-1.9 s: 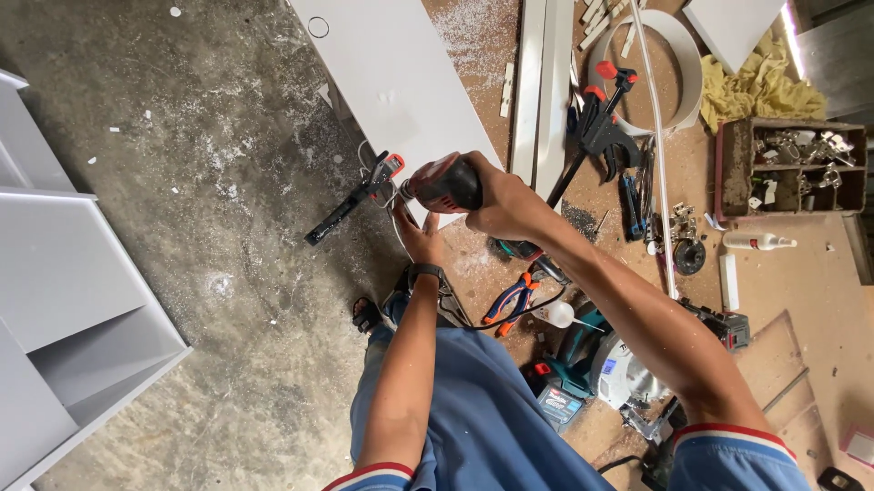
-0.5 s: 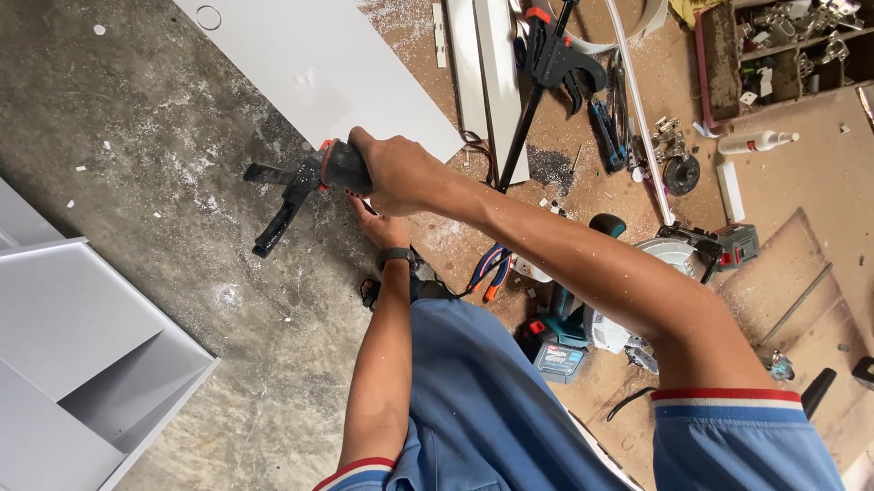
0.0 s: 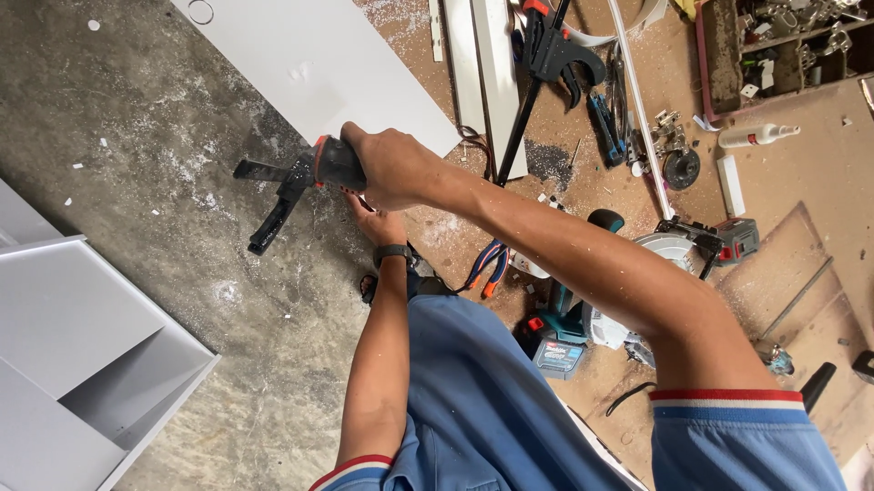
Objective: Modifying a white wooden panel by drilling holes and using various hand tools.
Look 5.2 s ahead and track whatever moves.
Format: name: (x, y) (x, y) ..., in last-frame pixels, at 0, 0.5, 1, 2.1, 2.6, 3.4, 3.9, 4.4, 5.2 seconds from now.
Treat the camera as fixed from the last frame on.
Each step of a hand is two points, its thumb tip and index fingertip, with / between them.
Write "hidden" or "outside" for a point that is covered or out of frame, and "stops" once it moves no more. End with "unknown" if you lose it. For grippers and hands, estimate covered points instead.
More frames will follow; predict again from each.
red corded drill: (336, 162) (335, 160) (334, 159) (346, 155) (569, 129) (495, 105) (492, 76) (494, 96) (497, 108)
long white wooden panel: (311, 63) (309, 61) (307, 60) (317, 60) (324, 63) (308, 80) (314, 98) stops
black and orange bar clamp: (288, 191) (288, 191) (288, 191) (288, 191) (288, 191) (288, 191) (288, 191) (288, 191) (269, 204)
left hand: (383, 186)/(341, 184) (379, 197)/(340, 183) (377, 201)/(339, 183) (383, 186)/(346, 176) (405, 187)/(352, 182) (423, 216)/(375, 192) (381, 264)/(352, 237) (188, 202)/(191, 195) (284, 160)/(290, 188)
right hand: (369, 190)/(355, 151) (379, 186)/(353, 148) (366, 182)/(353, 146) (383, 185)/(365, 137) (597, 185)/(588, 129) (539, 129)/(523, 91) (506, 97)/(490, 67) (485, 110)/(472, 107) (234, 209)/(255, 210)

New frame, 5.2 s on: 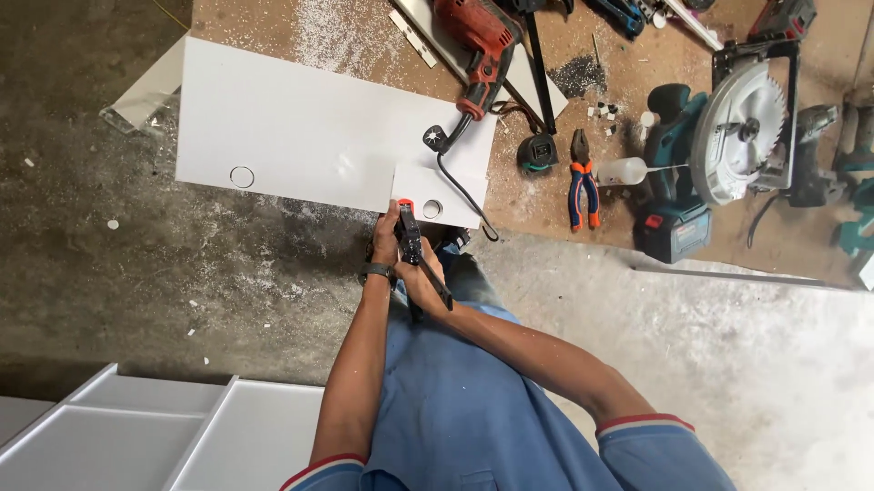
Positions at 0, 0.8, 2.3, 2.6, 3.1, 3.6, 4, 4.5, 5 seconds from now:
long white wooden panel: (332, 131) (332, 131) (351, 162) (348, 166) (348, 164) (320, 150) (314, 88) (344, 73) (314, 90)
black and orange bar clamp: (411, 243) (615, 180) (586, 108) stops
small white template block with hole: (437, 195) (437, 195) (437, 195) (437, 195) (454, 220) (449, 208) (476, 160) (477, 142) (452, 151)
left hand: (393, 201)/(408, 219) (290, 177)/(283, 194) (400, 226)/(417, 216) (389, 229)/(431, 210) (405, 226)/(440, 220) (391, 209)/(441, 221) (240, 70)/(183, 49) outside (382, 96)/(283, 79)
right hand: (399, 264)/(409, 254) (589, 218)/(606, 184) (597, 205)/(612, 172) (511, 262)/(488, 237) (501, 225)/(479, 231) (503, 211)/(483, 218) (503, 142)/(476, 157) (495, 129)/(466, 139) (471, 146)/(450, 161)

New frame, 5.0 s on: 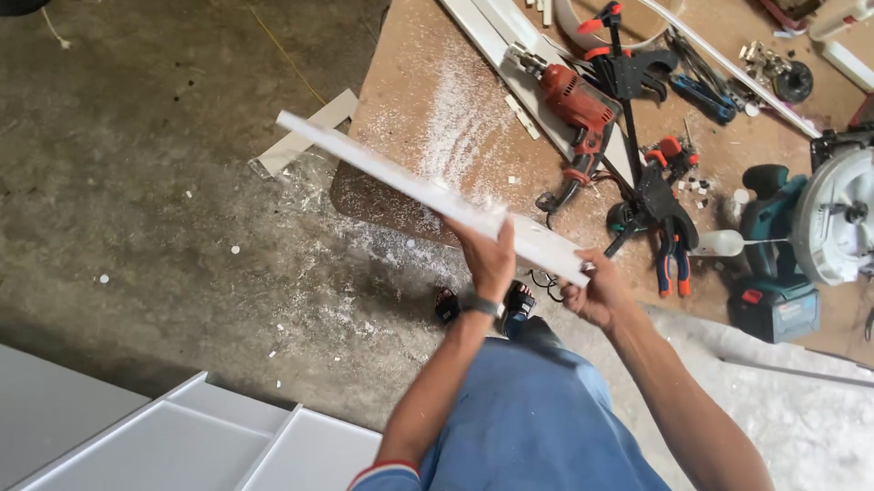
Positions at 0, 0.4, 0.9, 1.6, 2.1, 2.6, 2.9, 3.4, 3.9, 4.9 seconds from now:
long white wooden panel: (430, 195) (464, 227) (467, 207) (452, 209) (444, 209) (438, 211) (439, 210) (444, 212) (465, 223) (475, 232)
small white template block with hole: (549, 250) (564, 210) (535, 137) stops
left hand: (510, 218)/(431, 203) (490, 275)/(445, 262) (464, 270)/(462, 265) (499, 296)/(491, 285) (494, 289)/(486, 286) (492, 295)/(487, 285) (488, 294)/(494, 287) (484, 287)/(494, 290) (487, 289)/(495, 300) (486, 282)/(490, 290)
right hand: (579, 255)/(556, 266) (578, 236)/(573, 236) (530, 291)/(520, 282) (514, 304)/(511, 282) (499, 303)/(500, 287) (496, 295)/(500, 282) (496, 299)/(500, 288) (504, 309)/(503, 290) (512, 305)/(520, 301) (520, 280)/(518, 288)

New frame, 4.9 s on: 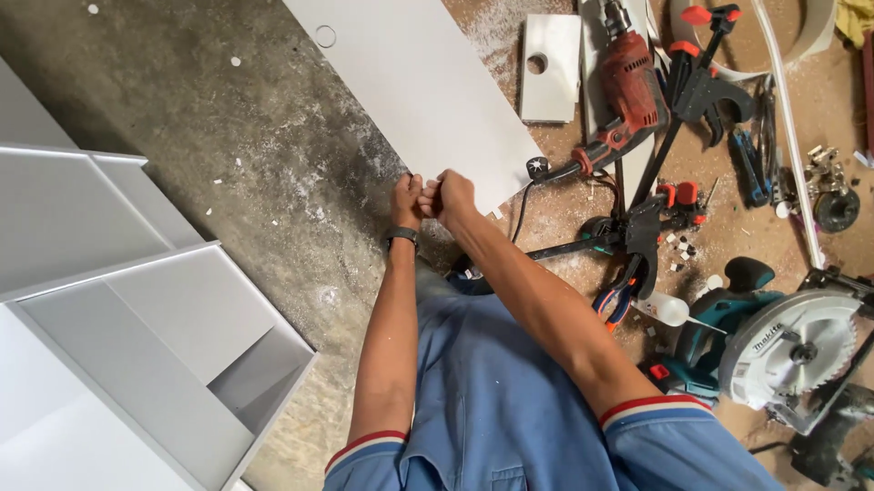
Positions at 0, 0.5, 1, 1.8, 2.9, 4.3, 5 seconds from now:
long white wooden panel: (417, 85) (412, 63) (412, 63) (467, 55) (463, 56) (487, 91) (470, 101)
small white cut-out disc: hidden hidden (492, 119) (518, 132) stops
blue utility knife: (750, 166) (750, 166) (750, 166) (750, 166) (750, 166) (750, 166) (829, 136)
left hand: (418, 175)/(419, 186) (408, 186)/(410, 182) (335, 71)/(325, 37) (369, 49)/(363, 34) (352, 57)/(346, 42) (385, 62)/(386, 82) (387, 90)/(360, 81)
right hand: (442, 179)/(434, 182) (508, 119)/(499, 144) (489, 118)/(486, 134) (505, 157)/(508, 161) (453, 208)/(487, 155) (778, 221)/(810, 204) (822, 124)/(848, 131)

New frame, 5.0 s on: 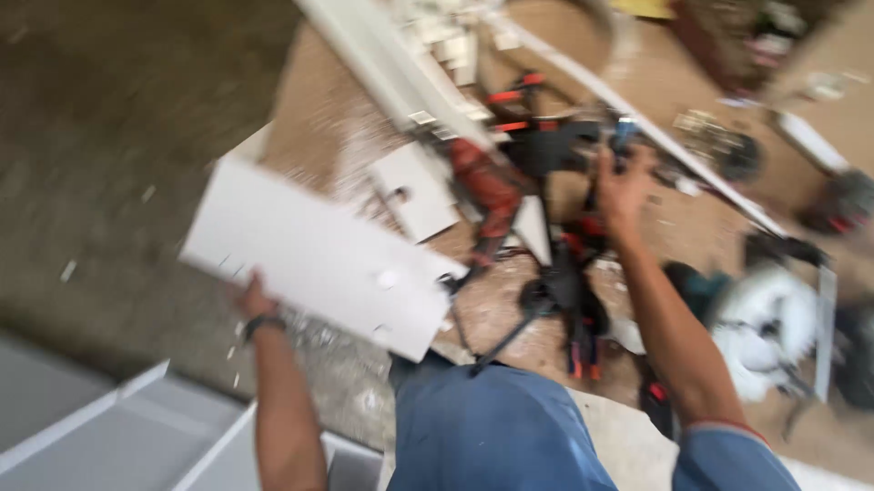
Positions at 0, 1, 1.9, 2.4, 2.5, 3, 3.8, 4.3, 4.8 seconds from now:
long white wooden panel: (321, 259) (319, 256) (331, 230) (343, 220) (347, 222) (350, 218) (351, 222) stops
small white cut-out disc: (232, 266) (232, 266) (232, 266) (232, 266) (232, 266) (232, 266) (232, 266) (227, 248) (235, 245)
blue utility knife: (623, 140) (376, 191) stops
blue-handled scissors: hidden hidden (385, 101) (285, 263) (283, 261) (283, 260) (294, 268) (288, 261) (280, 254)
left hand: (257, 268)/(232, 269) (256, 268)/(231, 267) (249, 248)/(228, 248) (225, 244)/(236, 244) (226, 244)/(236, 245) (224, 242)/(234, 245) (215, 242)/(205, 242) (233, 251)/(219, 239) (239, 251)/(226, 244)
right hand: (601, 151)/(624, 145) (462, 117)/(463, 112) (338, 90)/(340, 78) (274, 275)/(275, 269) (268, 275)/(274, 267) (262, 262)/(268, 261) (277, 269)/(274, 260) (271, 268)/(266, 254) (270, 271)/(266, 248)

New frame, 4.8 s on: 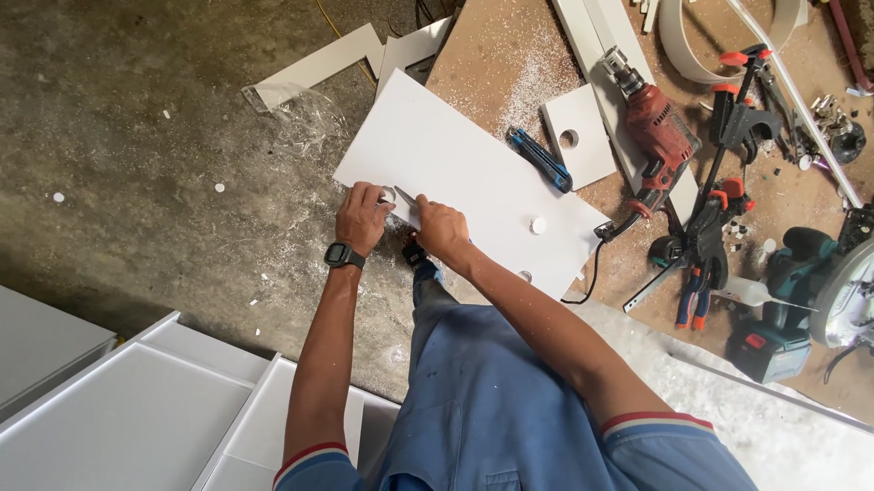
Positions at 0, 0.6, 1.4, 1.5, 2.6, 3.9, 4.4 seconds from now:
long white wooden panel: (468, 183) (468, 183) (468, 183) (468, 183) (468, 183) (468, 183) (531, 171)
small white cut-out disc: (386, 196) (390, 200) hidden hidden hidden (595, 100) (595, 100)
blue-handled scissors: (419, 210) (422, 207) (425, 212) (425, 210) (649, 219) (701, 235) (701, 235)
orange and blue pliers: (695, 293) (695, 293) (695, 293) (695, 293) (695, 293) (785, 353) (552, 239)
left hand: (391, 205)/(381, 196) (394, 197)/(387, 197) (350, 212)/(345, 206) (357, 213)/(353, 205) (439, 168)/(433, 158) (443, 191)/(426, 185) (441, 167)/(443, 170)
right hand: (425, 232)/(420, 206) (433, 232)/(427, 209) (429, 215)/(431, 215) (429, 217)/(432, 217) (671, 228)/(686, 211) (787, 401)/(773, 377) (581, 274)/(572, 246)

